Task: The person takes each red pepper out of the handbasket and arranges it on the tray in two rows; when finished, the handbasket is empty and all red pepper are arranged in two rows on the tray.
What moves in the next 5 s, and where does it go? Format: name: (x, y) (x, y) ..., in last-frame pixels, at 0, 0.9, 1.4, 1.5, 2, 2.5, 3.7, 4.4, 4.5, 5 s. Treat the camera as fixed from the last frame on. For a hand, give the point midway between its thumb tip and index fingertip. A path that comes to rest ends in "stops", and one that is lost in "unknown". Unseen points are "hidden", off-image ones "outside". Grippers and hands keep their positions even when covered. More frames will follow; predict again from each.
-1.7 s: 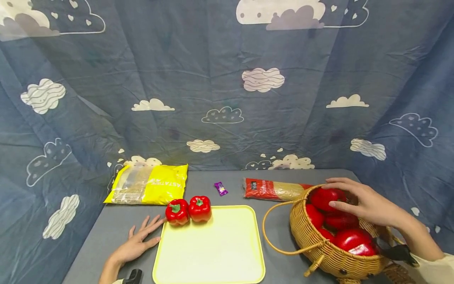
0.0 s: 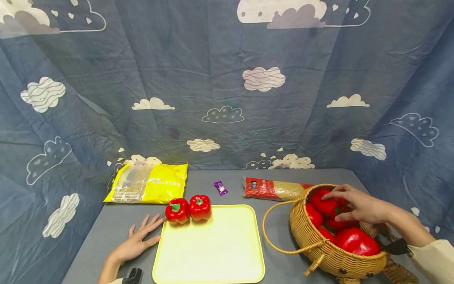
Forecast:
red bell pepper: (328, 203) (329, 201) (328, 200) (329, 200) (330, 191) (313, 181) (253, 189) (235, 200) (232, 202) (225, 205)
right hand: (333, 210) (334, 203) (331, 200) (331, 198) (327, 186) (312, 178) (253, 189) (235, 200) (232, 202) (225, 203)

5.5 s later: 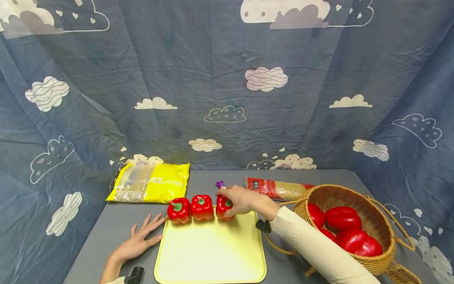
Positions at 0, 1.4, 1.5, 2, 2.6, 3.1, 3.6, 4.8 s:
right hand: (227, 204) (226, 201) (226, 201) (228, 196) (244, 191) (266, 194) (288, 197) (338, 211)

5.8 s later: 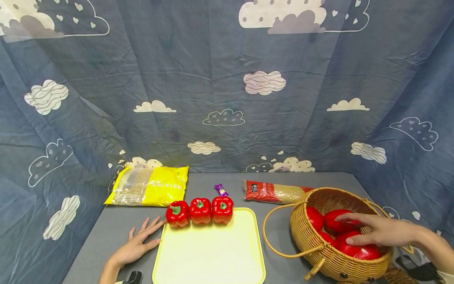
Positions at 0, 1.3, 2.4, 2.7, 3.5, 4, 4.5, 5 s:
red bell pepper: (358, 246) hidden (352, 226) (348, 218) (323, 202) (303, 197) (285, 196) (265, 197)

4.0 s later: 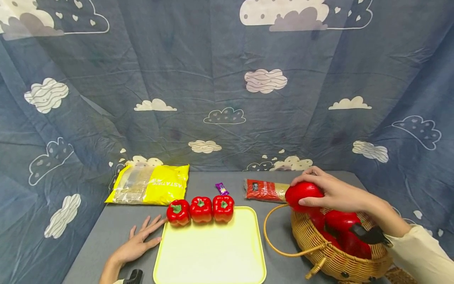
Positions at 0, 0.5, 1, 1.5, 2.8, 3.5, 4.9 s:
red bell pepper: (304, 196) (286, 195) (267, 196) (259, 198) (247, 205) stops
right hand: (300, 194) (282, 191) (263, 195) (258, 200) (249, 206) stops

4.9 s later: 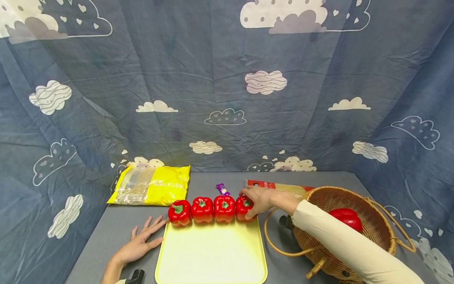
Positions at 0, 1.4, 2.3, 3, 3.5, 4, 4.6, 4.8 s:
right hand: (249, 205) (257, 193) (295, 199) (318, 206) (321, 210) (322, 211) (318, 211) (317, 212)

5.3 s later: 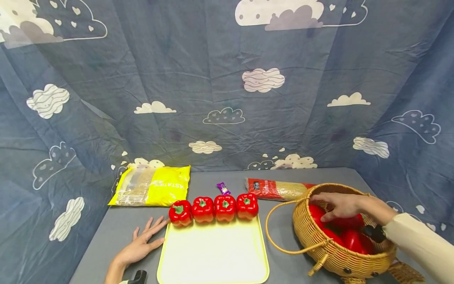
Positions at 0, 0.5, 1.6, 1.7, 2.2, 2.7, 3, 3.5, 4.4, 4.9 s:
red bell pepper: (317, 216) (318, 216) (330, 213) (332, 215) (335, 210) (334, 196) (330, 195) (328, 192) (311, 201) (298, 204)
right hand: (320, 211) (319, 213) (330, 205) (332, 206) (336, 198) (336, 184) (333, 184) (333, 182) (312, 194) (301, 200)

